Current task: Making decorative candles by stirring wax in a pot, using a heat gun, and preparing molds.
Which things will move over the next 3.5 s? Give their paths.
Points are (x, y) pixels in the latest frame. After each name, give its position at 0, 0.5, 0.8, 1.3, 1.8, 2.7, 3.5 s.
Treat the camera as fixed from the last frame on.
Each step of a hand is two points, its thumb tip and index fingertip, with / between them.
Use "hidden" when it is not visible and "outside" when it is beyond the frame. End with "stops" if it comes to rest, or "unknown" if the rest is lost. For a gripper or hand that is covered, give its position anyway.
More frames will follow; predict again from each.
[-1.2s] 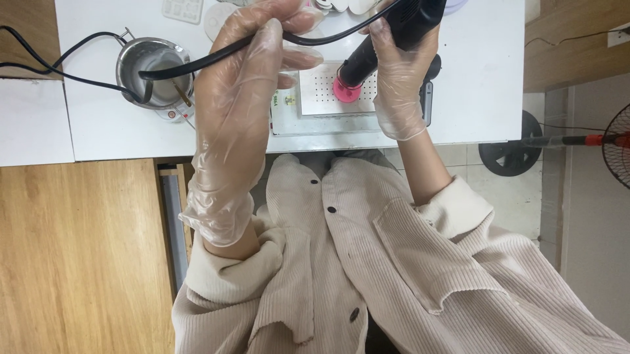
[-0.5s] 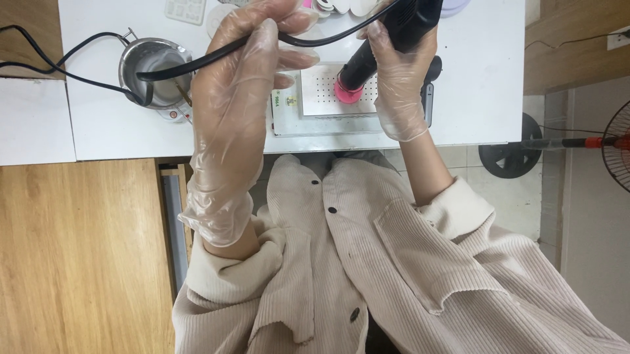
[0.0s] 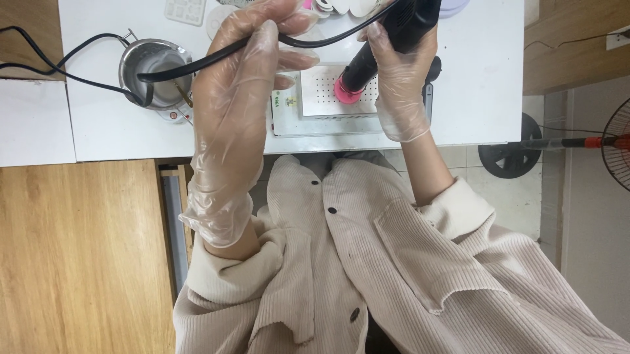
black corded heat gun: (392, 37) (397, 40) (397, 42) (396, 41) (372, 83) (84, 212) (73, 231)
left hand: (261, 40)/(286, 21) (265, 43)/(289, 21) (264, 42)/(288, 19) (260, 40)/(284, 18) (250, 76)/(252, 40) (122, 220)/(74, 198) (140, 176)/(112, 176)
right hand: (368, 30)/(385, 11) (380, 29)/outside (406, 56)/(414, 3) (399, 44)/(409, 5) (339, 83)/(386, 31) (311, 207)/(300, 193) (156, 120)/(191, 112)

